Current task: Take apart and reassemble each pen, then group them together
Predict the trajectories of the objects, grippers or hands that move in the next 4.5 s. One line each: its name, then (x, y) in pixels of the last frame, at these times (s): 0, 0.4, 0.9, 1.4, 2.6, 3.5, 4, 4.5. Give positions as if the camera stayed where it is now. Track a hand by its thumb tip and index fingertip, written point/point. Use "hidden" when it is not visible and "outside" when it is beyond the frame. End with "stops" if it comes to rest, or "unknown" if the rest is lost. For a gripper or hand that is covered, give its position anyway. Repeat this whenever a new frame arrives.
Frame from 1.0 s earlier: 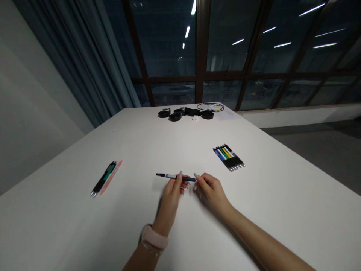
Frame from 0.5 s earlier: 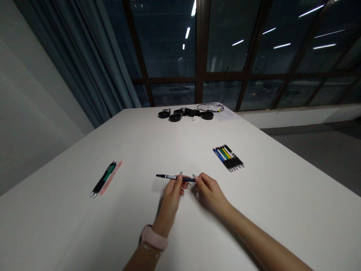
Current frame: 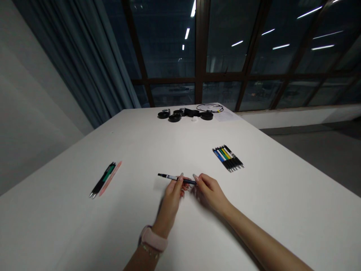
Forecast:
dark blue pen with white label: (178, 178) (177, 178) (179, 178) (180, 178) (179, 178) (209, 163) (219, 160) (221, 160)
left hand: (184, 176)/(188, 180) (182, 174)/(186, 180) (182, 173)/(186, 179) (182, 174)/(186, 180) (183, 175)/(186, 181) (181, 174)/(183, 178) (177, 173)/(178, 179) (177, 173)/(179, 180)

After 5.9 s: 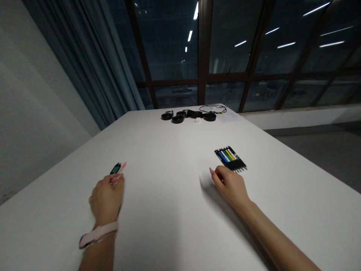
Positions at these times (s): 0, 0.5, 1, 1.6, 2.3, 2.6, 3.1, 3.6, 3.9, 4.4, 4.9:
pink pen: (117, 177) (118, 177) (129, 177) (184, 178) (191, 182) (191, 182) (190, 182) (184, 171) (181, 169) (179, 174) (179, 176)
left hand: (122, 176)/(120, 177) (119, 180)/(113, 179) (129, 180)/(122, 186) (182, 183)/(179, 191) (182, 182)/(182, 191) (177, 180)/(176, 189) (193, 188)/(187, 194) (188, 175)/(192, 185) (188, 176)/(193, 182) (186, 178)/(190, 173) (188, 177)/(192, 180)
right hand: (213, 171)/(217, 181) (213, 172)/(216, 181) (212, 172)/(215, 182) (210, 174)/(213, 182) (208, 179)/(211, 186) (207, 180)/(209, 187) (206, 181)/(208, 188) (198, 180)/(198, 197) (195, 182)/(194, 196) (198, 178)/(198, 193) (198, 181)/(200, 197)

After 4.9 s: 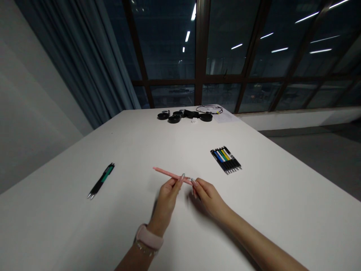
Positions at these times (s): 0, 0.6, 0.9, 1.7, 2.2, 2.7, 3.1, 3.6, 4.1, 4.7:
pink pen: (174, 176) (174, 178) (178, 177) (188, 178) (183, 176) (179, 196) (181, 209) (182, 189) (172, 196) (169, 188)
left hand: (183, 177)/(188, 180) (183, 176)/(186, 184) (183, 177)/(184, 169) (181, 180)/(183, 188) (173, 175)/(178, 175) (184, 180)/(180, 197) (193, 195)/(183, 214) (191, 188)/(189, 201) (186, 184)/(180, 201) (180, 180)/(175, 199)
right hand: (193, 181)/(195, 196) (194, 183)/(196, 194) (200, 171)/(204, 187) (208, 165)/(211, 180) (205, 169)/(206, 183) (200, 171)/(199, 190) (197, 174)/(204, 191) (200, 170)/(206, 185) (193, 178)/(195, 192) (193, 183)/(193, 191)

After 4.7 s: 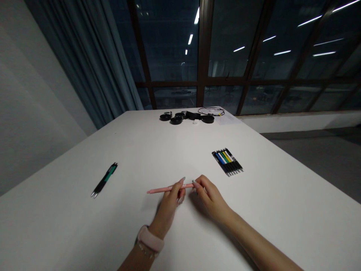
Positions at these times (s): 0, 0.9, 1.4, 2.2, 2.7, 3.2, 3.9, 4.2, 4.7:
pink pen: (171, 188) (172, 186) (175, 185) (173, 185) (173, 184) (189, 186) (190, 190) (174, 183) (177, 192)
left hand: (183, 180)/(178, 199) (185, 179)/(181, 197) (185, 177)/(181, 199) (186, 177)/(181, 198) (184, 176)/(180, 197) (172, 173)/(178, 191) (199, 197)/(195, 201) (188, 180)/(186, 184) (191, 187)/(188, 195)
right hand: (195, 183)/(196, 191) (196, 184)/(197, 195) (197, 180)/(199, 194) (195, 180)/(197, 196) (195, 186)/(195, 192) (209, 170)/(212, 183) (204, 170)/(202, 186) (198, 177)/(199, 194) (198, 176)/(201, 191)

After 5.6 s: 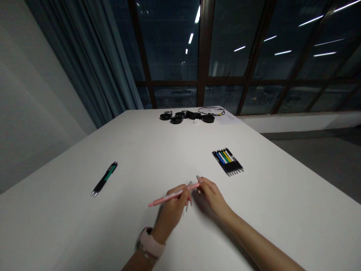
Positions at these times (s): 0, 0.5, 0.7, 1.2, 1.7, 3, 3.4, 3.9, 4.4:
pink pen: (175, 195) (176, 206) (177, 202) (182, 208) (184, 215) (177, 185) (196, 189) (186, 183) (174, 186)
left hand: (190, 185)/(188, 203) (192, 192)/(188, 206) (191, 190)/(185, 206) (193, 195)/(189, 202) (193, 199)/(191, 201) (185, 178)/(184, 178) (192, 190)/(194, 183) (195, 189)/(192, 191) (191, 184)/(187, 187)
right hand: (199, 178)/(198, 192) (198, 178)/(200, 192) (198, 179)/(200, 193) (196, 178)/(204, 193) (195, 182)/(203, 195) (201, 176)/(203, 192) (211, 166)/(214, 181) (205, 170)/(203, 186) (198, 178)/(201, 194)

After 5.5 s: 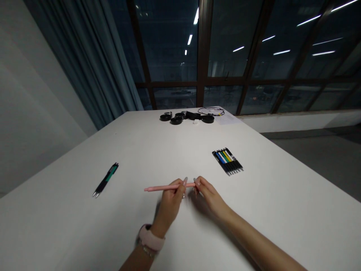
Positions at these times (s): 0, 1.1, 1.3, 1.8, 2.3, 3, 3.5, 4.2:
pink pen: (170, 187) (186, 182) (174, 181) (175, 188) (177, 201) (170, 189) (172, 188) (174, 187)
left hand: (185, 180)/(182, 195) (200, 193)/(200, 197) (191, 181)/(194, 182) (193, 185)/(196, 182) (191, 189)/(187, 201) (184, 179)/(179, 198) (185, 179)/(179, 197) unknown
right hand: (196, 179)/(198, 192) (206, 168)/(204, 182) (200, 173)/(201, 193) (199, 174)/(203, 190) (197, 176)/(200, 191) (198, 178)/(199, 187) (198, 178)/(193, 178) (196, 177)/(192, 178)

